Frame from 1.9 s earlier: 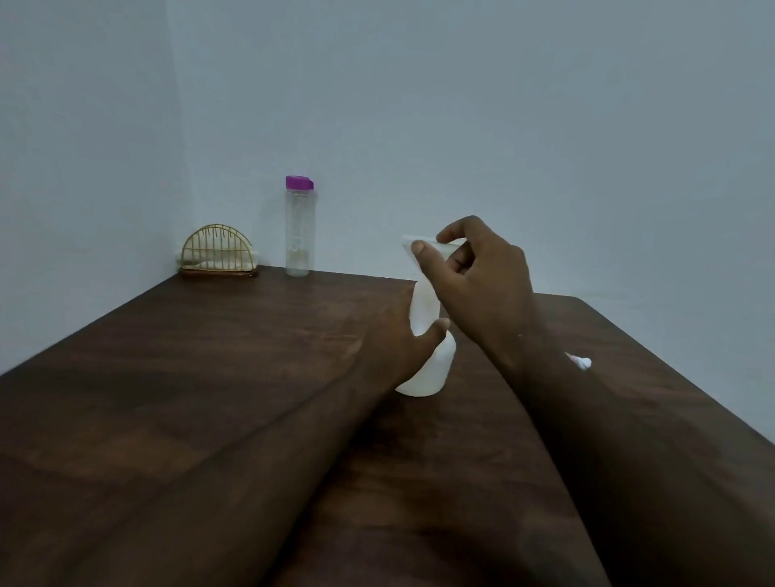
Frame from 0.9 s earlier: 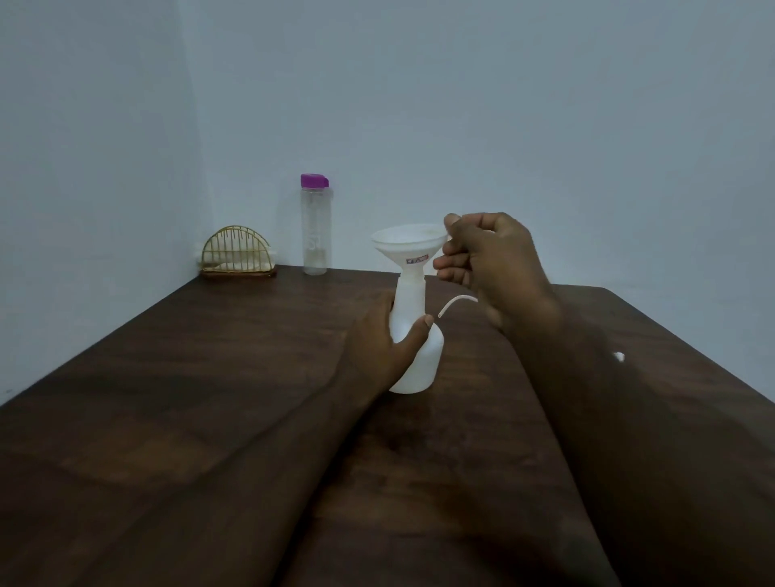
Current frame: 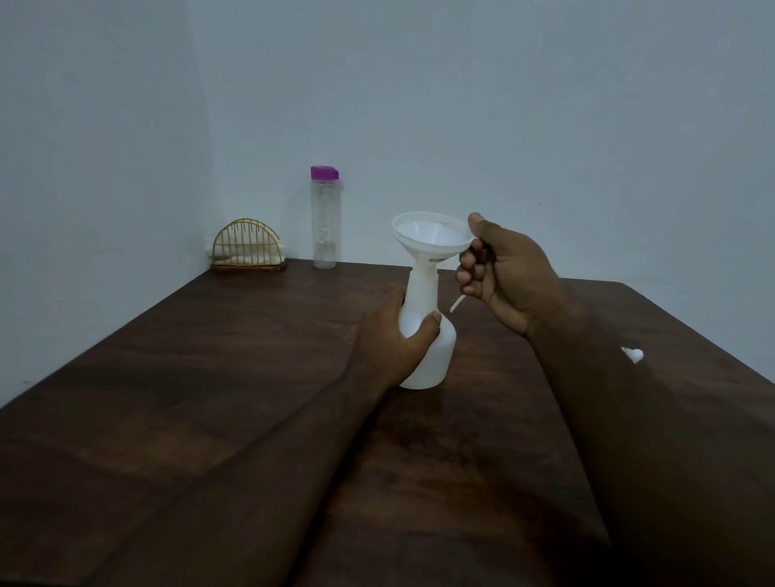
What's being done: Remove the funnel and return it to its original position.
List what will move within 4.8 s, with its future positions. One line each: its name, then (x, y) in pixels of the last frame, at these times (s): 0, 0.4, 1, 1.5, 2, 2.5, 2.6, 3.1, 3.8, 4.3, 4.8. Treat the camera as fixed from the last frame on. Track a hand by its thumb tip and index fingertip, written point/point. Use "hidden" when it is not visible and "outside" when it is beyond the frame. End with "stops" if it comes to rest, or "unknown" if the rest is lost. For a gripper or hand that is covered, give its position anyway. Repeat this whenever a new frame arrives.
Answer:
white plastic funnel: (431, 237) (429, 237) (434, 233) (442, 222) (434, 234) (423, 235) (435, 220) (425, 232) (443, 215) (455, 215) (459, 218)
left hand: (437, 310)/(418, 292) (431, 311)/(415, 290) (431, 310)/(411, 292) (430, 310)/(412, 295) (428, 309)/(410, 296) (429, 309)/(406, 289) (428, 309)/(405, 290) (426, 308)/(403, 290) (425, 310)/(401, 287) (425, 309)/(403, 285) (347, 280)/(352, 291)
right hand: (470, 215)/(475, 248) (467, 216)/(458, 241) (473, 219)/(453, 237) (472, 212)/(458, 230) (467, 217)/(458, 236) (462, 215)/(452, 236) (466, 211)/(454, 232) (465, 211)/(461, 233) (484, 209)/(485, 228) (490, 218)/(493, 240) (496, 216)/(485, 238)

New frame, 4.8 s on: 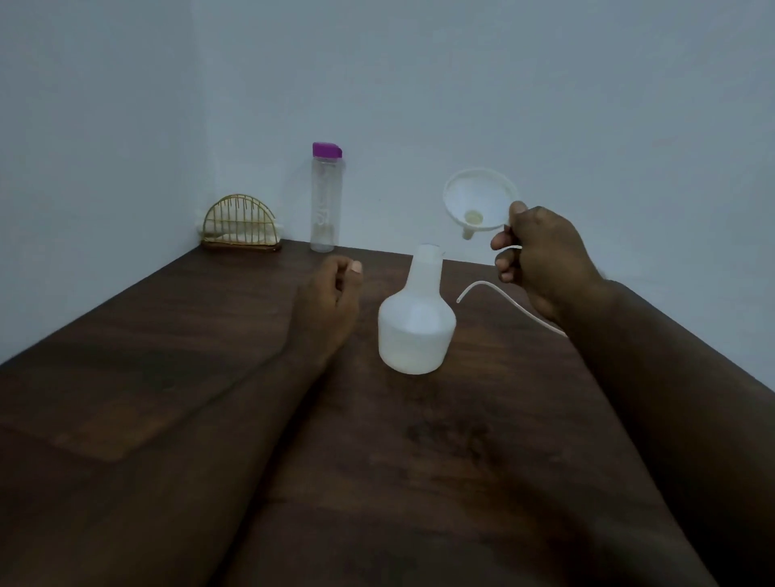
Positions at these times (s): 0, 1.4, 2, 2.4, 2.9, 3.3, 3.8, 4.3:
white plastic funnel: (478, 203) (355, 248) (358, 248) (361, 251) (350, 251) (367, 254) (371, 249) (377, 252)
left hand: (356, 263)/(361, 276) (351, 274)/(347, 268) (351, 276)/(348, 264) (354, 276)/(350, 267) (354, 277)/(347, 271) (356, 278)/(350, 270) (355, 277)/(350, 269) (356, 271)/(353, 267)
right hand: (518, 204)/(505, 226) (371, 262)/(371, 266) (361, 265)/(374, 272) (363, 260)/(378, 271) (366, 264)/(373, 270) (369, 262)/(377, 261) (363, 261)/(367, 265) (392, 259)/(380, 256)

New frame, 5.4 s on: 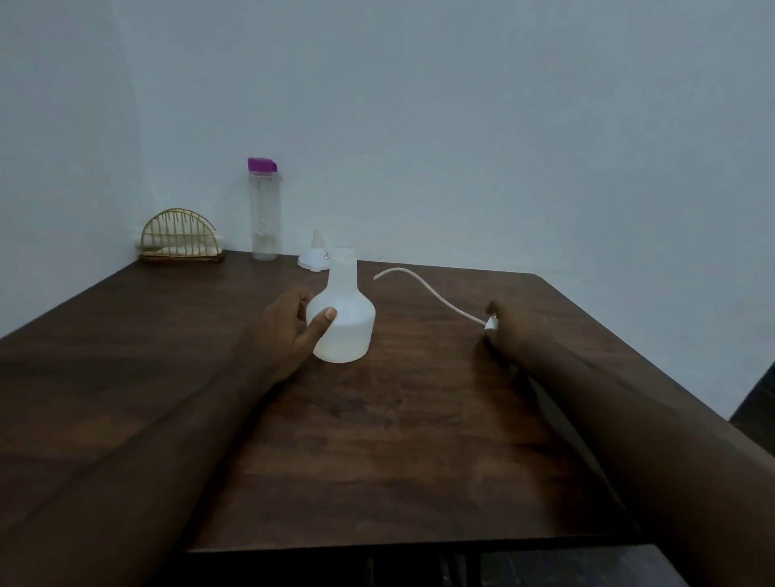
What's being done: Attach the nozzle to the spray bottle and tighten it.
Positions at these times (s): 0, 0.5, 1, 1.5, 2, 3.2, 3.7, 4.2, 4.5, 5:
white trigger spray nozzle with tube: (494, 324) (475, 286) (494, 280) (490, 286) (486, 316) (520, 352) (511, 357) (480, 339) (476, 274) (487, 214)
left hand: (332, 307)/(317, 306) (331, 306)/(312, 292) (328, 303)/(305, 278) (326, 301)/(306, 283) (321, 295)/(303, 281) (360, 275)/(350, 238) (360, 274)/(353, 241) (361, 277)/(356, 240) (359, 281)/(330, 235) (356, 284)/(327, 244)
right hand: (491, 327)/(488, 315) (474, 294)/(466, 278) (491, 284)/(482, 269) (479, 280)/(467, 272) (462, 277)/(469, 303) (476, 300)/(478, 322) (472, 311)/(473, 331) (447, 307)/(439, 332) (457, 247)/(417, 244) (497, 177)/(442, 185)

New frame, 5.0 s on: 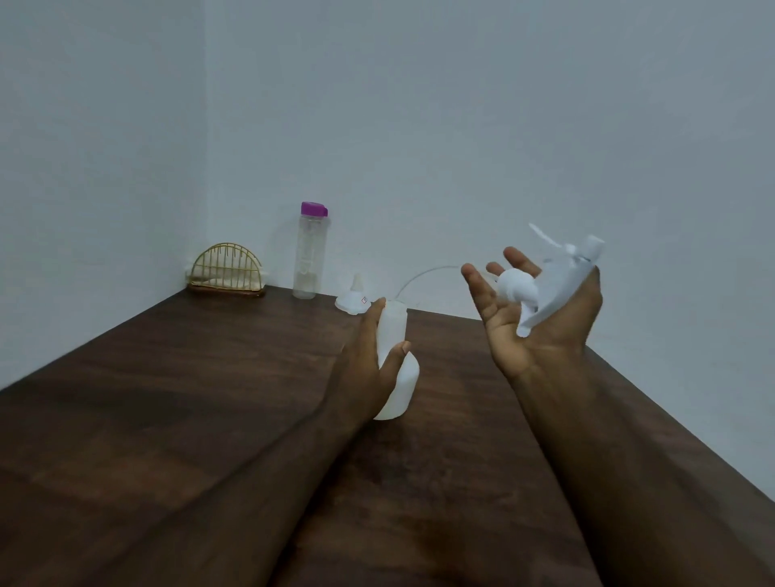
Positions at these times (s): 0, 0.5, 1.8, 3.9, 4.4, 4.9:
white trigger spray nozzle with tube: (549, 281) (482, 515) hidden outside outside outside
left hand: (406, 338)/(379, 294) (406, 337)/(380, 294) (387, 442)/(361, 408) unknown
right hand: (569, 249)/(505, 250) (446, 290)/(440, 275) (400, 506)/(404, 526) unknown

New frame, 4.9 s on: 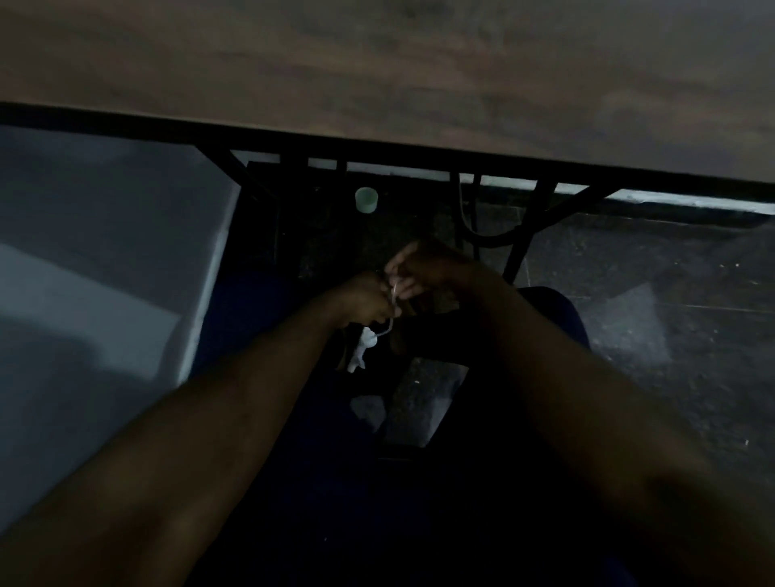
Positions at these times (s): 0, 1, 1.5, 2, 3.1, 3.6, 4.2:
white trigger spray nozzle with tube: (362, 347) (443, 466) (726, 248) outside outside hidden outside
left hand: (392, 316)/(389, 318) (473, 335)/(475, 334) unknown
right hand: (397, 271)/(395, 278) (518, 285)/(465, 118) unknown

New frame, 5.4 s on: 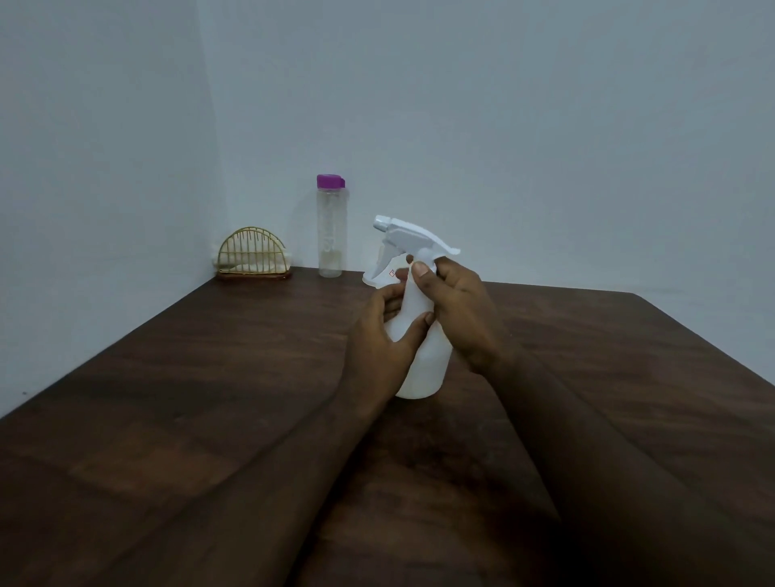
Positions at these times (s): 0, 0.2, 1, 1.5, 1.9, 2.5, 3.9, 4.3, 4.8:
left hand: (429, 314)/(404, 286) (433, 314)/(383, 270) (431, 306)/(375, 246) (431, 291)/(385, 237) (436, 291)/(384, 253) (418, 284)/(377, 255) (431, 297)/(379, 247) (430, 295)/(380, 253) (429, 298)/(382, 254)
right hand: (416, 261)/(403, 265) (419, 260)/(407, 257) (396, 270)/(414, 267) (404, 270)/(410, 270) (405, 269)/(408, 258) (401, 271)/(416, 265) (415, 271)/(402, 272) (406, 273)/(408, 266) (401, 273)/(406, 266)

